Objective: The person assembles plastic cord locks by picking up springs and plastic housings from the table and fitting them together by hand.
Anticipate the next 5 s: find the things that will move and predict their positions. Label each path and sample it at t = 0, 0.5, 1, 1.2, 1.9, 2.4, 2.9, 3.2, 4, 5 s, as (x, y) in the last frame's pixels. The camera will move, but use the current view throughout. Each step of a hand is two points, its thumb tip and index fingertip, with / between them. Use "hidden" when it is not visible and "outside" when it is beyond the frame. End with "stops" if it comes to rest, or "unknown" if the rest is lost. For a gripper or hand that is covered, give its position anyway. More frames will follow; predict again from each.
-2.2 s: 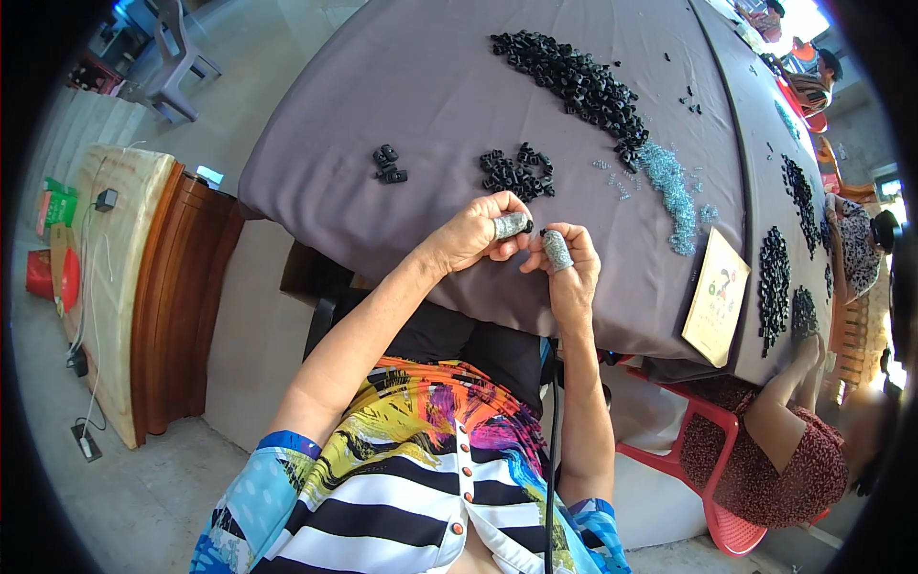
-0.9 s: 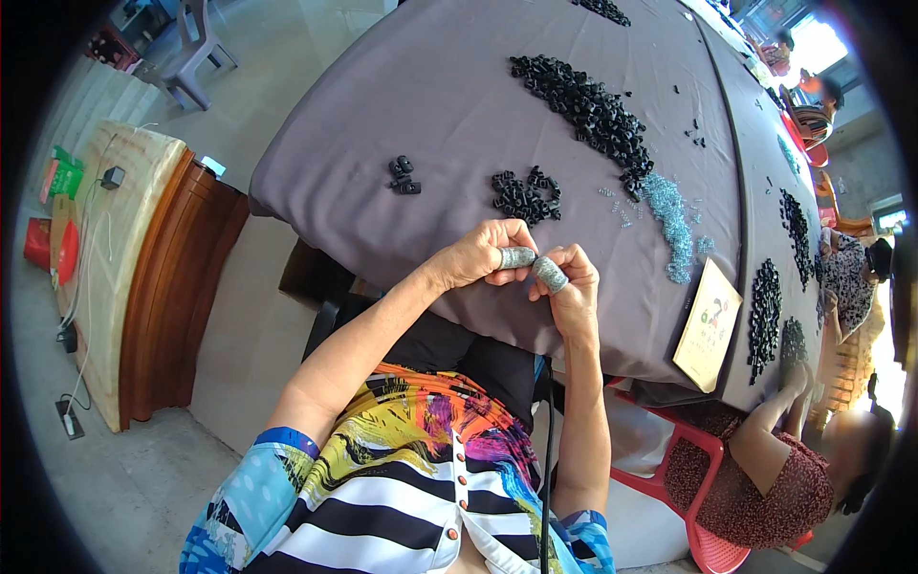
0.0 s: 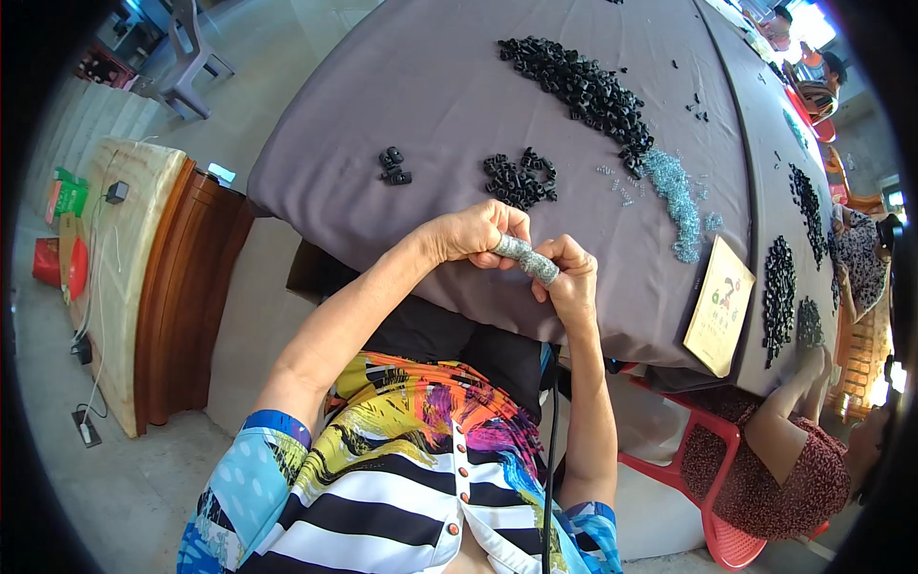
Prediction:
left hand: (517, 253)/(524, 248) (527, 238)/(527, 239) (531, 228)/(539, 236) (530, 231)/(538, 236) (525, 226)/(531, 227) (524, 230)/(529, 229) (525, 233)/(530, 232) (523, 239)/(527, 237) (518, 251)/(524, 247) (516, 220)/(523, 222)
right hand: (531, 259)/(537, 262) (533, 251)/(540, 254) (541, 245)/(544, 249) (545, 243)/(547, 247) (542, 242)/(541, 238) (537, 245)/(538, 242) (539, 243)/(544, 245) (532, 249)/(539, 250) (528, 258)/(532, 258) (542, 243)/(542, 230)

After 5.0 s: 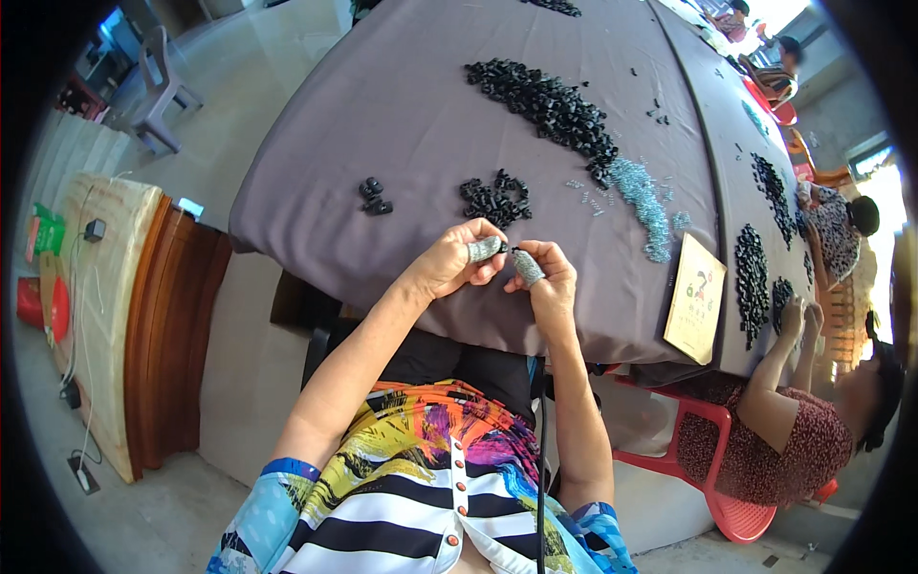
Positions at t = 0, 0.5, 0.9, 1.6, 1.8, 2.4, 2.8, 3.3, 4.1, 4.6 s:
small black plastic cord lock plunger: (514, 251) hidden hidden (544, 230) stops
left hand: (495, 240)/(501, 241) (488, 235)/(498, 236) (493, 236)/(501, 234) (494, 247)/(502, 236) (498, 248)/(506, 240) (501, 248)/(508, 244) (503, 249)/(510, 247) (505, 255)/(512, 253) (507, 265)/(509, 264) (504, 266)/(509, 265)
right hand: (520, 259)/(519, 247) (545, 231)/(543, 219) (533, 199)/(534, 195) (529, 250)/(527, 241) (526, 254)/(524, 246) (519, 259)/(517, 252) (521, 261)/(519, 255) (519, 261)/(524, 258) (515, 271)/(519, 270) (513, 272)/(518, 270)

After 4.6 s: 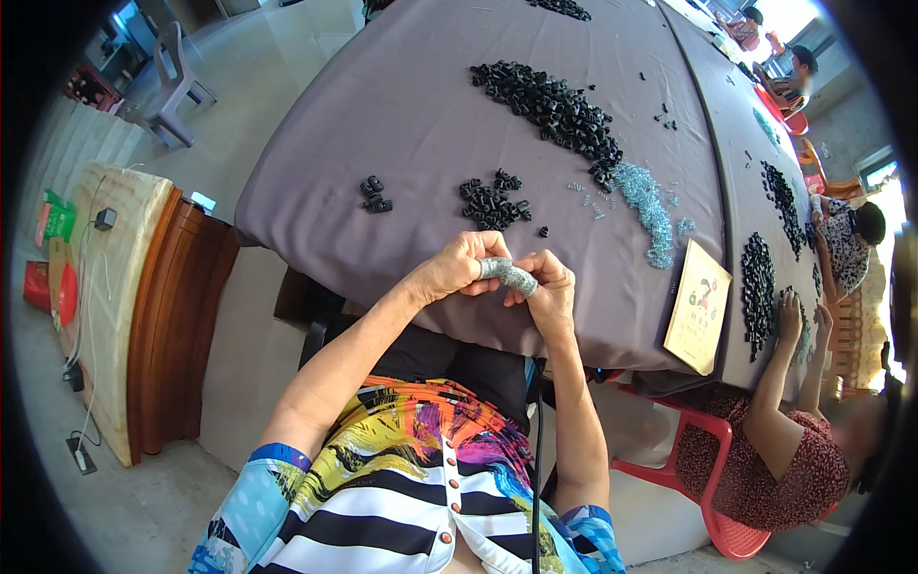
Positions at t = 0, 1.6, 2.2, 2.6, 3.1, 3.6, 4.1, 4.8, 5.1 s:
bunch of assembled black cord locks: (374, 195) (374, 195) (379, 200) (382, 203) (345, 243) (315, 278) (293, 307) hidden hidden
left hand: (501, 267)/(507, 266) (511, 255)/(514, 246) (387, 190)/(391, 180) (397, 200)/(390, 179) (384, 190)/(376, 190) (371, 189)/(369, 186) (289, 277)/(296, 290) (268, 263)/(269, 258) (235, 251)/(225, 243)
right hand: (510, 273)/(515, 271) (496, 277)/(512, 253) stops

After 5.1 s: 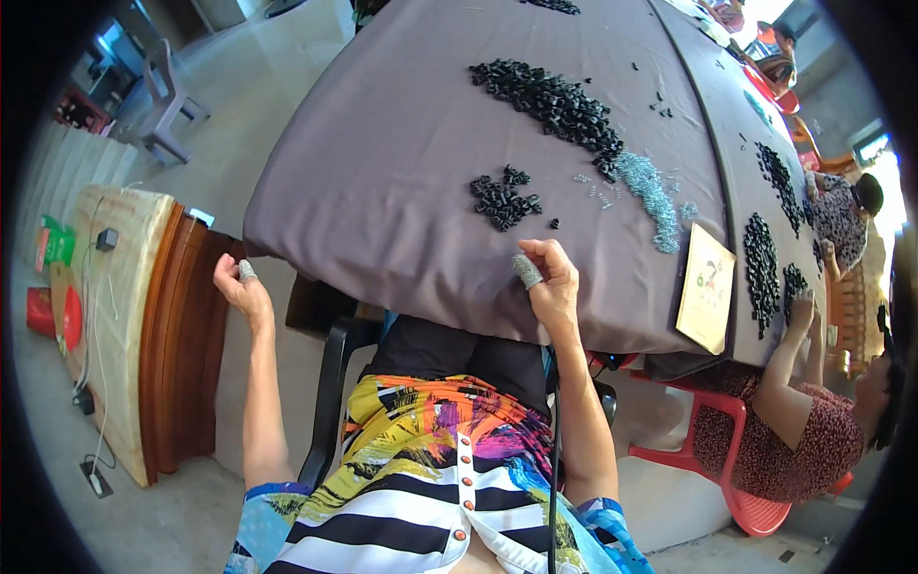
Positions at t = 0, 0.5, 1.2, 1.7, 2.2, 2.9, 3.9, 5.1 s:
left hand: (240, 264)/(229, 257) (462, 227)/(475, 215) (524, 196)/(525, 193) (521, 194)/(529, 189) (501, 232)/(507, 220) (502, 235)/(510, 223) (505, 234)/(513, 223) (499, 228)/(510, 213)
right hand: (516, 261)/(520, 245) (515, 261)/(518, 245) (513, 263)/(516, 245) (511, 263)/(514, 247) (517, 261)/(518, 245) (746, 458)/(740, 465) outside (577, 261)/(569, 248)

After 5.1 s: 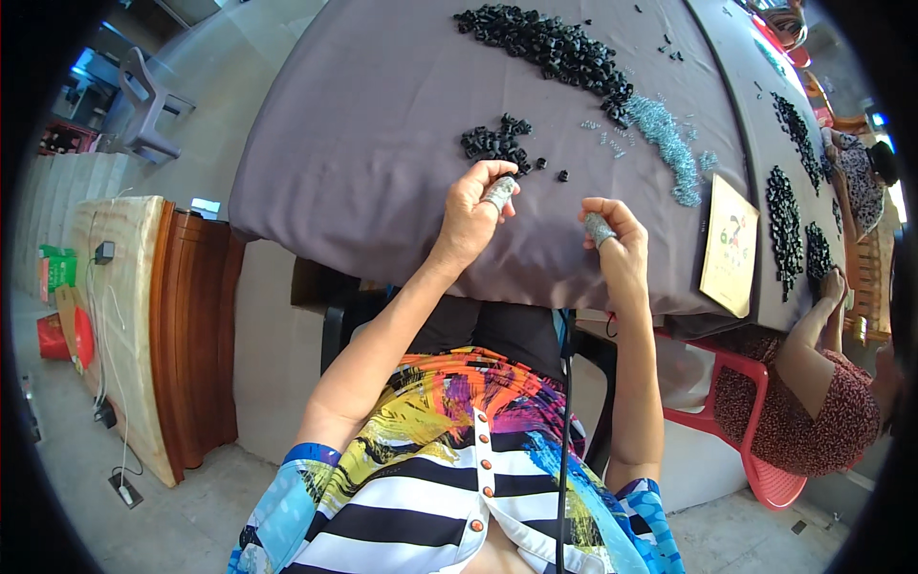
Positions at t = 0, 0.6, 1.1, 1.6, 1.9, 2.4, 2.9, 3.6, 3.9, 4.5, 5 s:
small metal spring: hidden hidden (557, 175) (533, 181) (531, 183) (532, 184) (530, 181) (527, 178) (531, 179) hidden hidden
left hand: (504, 185)/(517, 167) (514, 189)/(530, 172) (512, 182)/(524, 170) (514, 182)/(525, 175) (517, 183)/(527, 177) (518, 184)/(529, 181) (513, 177)/(523, 172) (514, 178)/(522, 174) (517, 180)/(528, 176) (502, 174)/(516, 169) (505, 174)/(519, 167)
right hand: (595, 219)/(584, 204) (628, 159)/(630, 151) (564, 188)/(560, 167) (544, 197)/(533, 173) (542, 197)/(531, 175) (538, 196)/(537, 182) (548, 195)/(545, 179) (534, 186)/(530, 176) (538, 187)/(537, 176) (526, 211)/(519, 180) (574, 181)/(570, 162)

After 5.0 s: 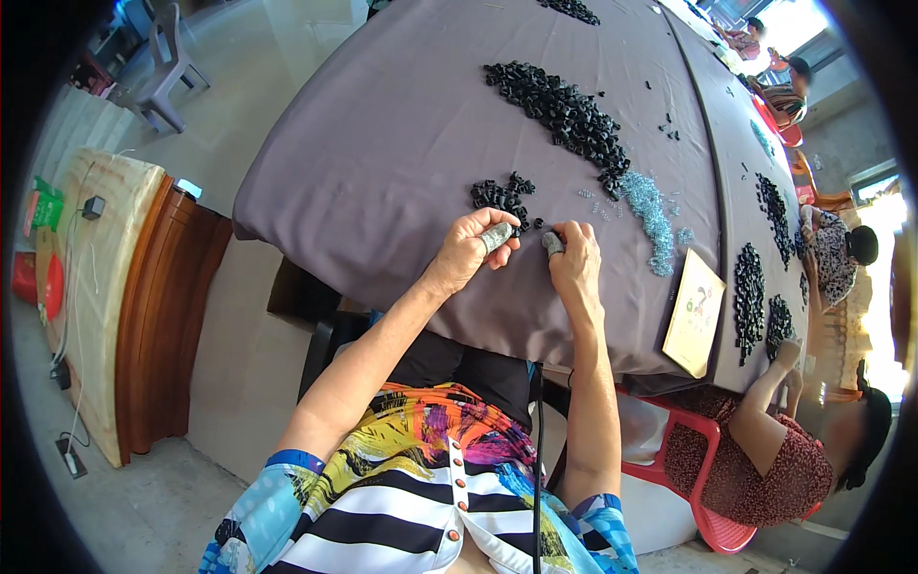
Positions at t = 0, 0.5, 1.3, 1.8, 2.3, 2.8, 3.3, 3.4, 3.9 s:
black plastic cord lock housing: (514, 232) (518, 235) (520, 241) (524, 248) hidden hidden hidden hidden hidden
left hand: (504, 227)/(517, 223) (509, 234)/(520, 227) (513, 238)/(523, 236) (515, 247)/(525, 244) (517, 255)/(521, 254) (516, 264)/(519, 264) (512, 264)/(517, 264) stops
right hand: (562, 242)/(561, 225) (541, 244)/(538, 238) (530, 246)/(528, 242) (531, 252)/(536, 256) (525, 257)/(533, 264) (525, 265)/(535, 274) (520, 270)/(530, 275) stops

